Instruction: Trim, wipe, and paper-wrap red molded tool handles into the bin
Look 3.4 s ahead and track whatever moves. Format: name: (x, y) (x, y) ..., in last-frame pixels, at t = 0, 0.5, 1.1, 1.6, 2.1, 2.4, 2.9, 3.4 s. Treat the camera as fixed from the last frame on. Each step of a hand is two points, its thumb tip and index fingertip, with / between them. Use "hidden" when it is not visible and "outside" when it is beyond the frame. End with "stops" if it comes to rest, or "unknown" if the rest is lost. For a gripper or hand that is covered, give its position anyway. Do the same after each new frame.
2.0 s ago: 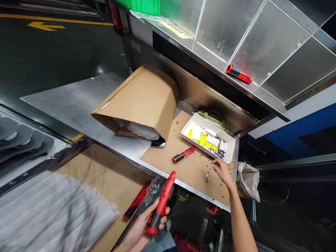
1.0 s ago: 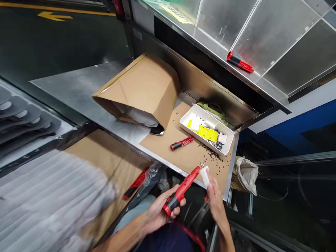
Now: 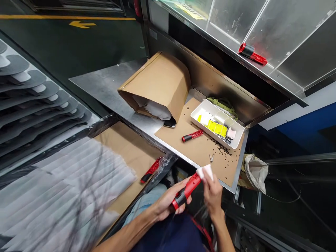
red and black tool handle: (187, 190) (188, 188) (187, 185) (188, 182) stops
small white wipe: (205, 173) (195, 183) (193, 181) (191, 180) (190, 179) (190, 179) (198, 170) (207, 160)
left hand: (188, 180)/(194, 179) (187, 182)/(190, 193) (187, 178)/(189, 191) (185, 176)/(190, 188) (186, 173)/(192, 174) (186, 174)/(191, 172) (188, 173)/(195, 183) (183, 175)/(195, 182)
right hand: (205, 179)/(200, 170) (198, 190)/(191, 179) (194, 189)/(188, 180) (193, 183)/(189, 176) (192, 182)/(188, 176) (192, 181)/(188, 174) (200, 172)/(198, 166) (206, 163)/(203, 158)

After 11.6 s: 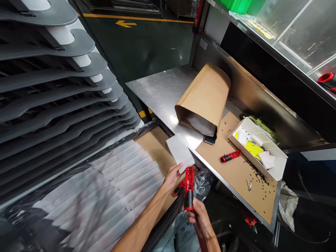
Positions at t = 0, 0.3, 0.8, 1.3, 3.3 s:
red and black tool handle: (189, 188) (190, 191) (193, 187) hidden (189, 200)
white paper sleeve: (180, 153) (176, 154) (177, 152) (181, 152) (188, 198)
left hand: (184, 163)/(183, 163) (180, 162)/(181, 164) (184, 159)/(181, 164) (187, 161)/(186, 164) (189, 200)/(188, 198)
right hand: (193, 200)/(186, 204) (194, 205)/(188, 211) (196, 201)/(189, 203) unknown

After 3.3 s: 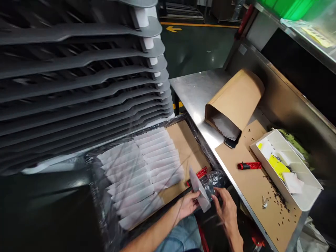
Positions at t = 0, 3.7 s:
left hand: (199, 192)/(199, 189) (211, 110)/(211, 111)

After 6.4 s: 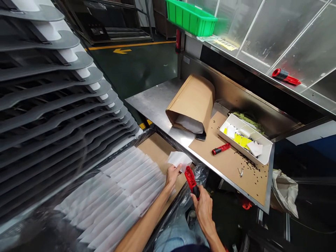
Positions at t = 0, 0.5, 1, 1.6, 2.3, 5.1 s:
red and black tool handle: (192, 183) (194, 187) (194, 185) (195, 183) (197, 193) (195, 196)
white paper sleeve: (179, 158) (184, 163) (188, 168) (192, 174) (195, 187) (193, 195)
right hand: (194, 193)/(196, 189) (195, 195)/(196, 189) (196, 193)/(202, 185) (204, 183)/(204, 182) (202, 191)/(202, 196) (199, 200)/(200, 195)

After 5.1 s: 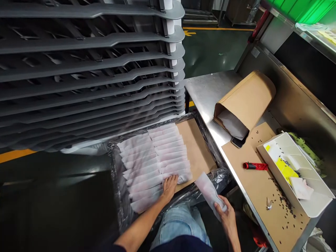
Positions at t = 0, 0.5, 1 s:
left hand: (180, 183)/(178, 178) (177, 184)/(176, 175) (178, 180)/(173, 170)

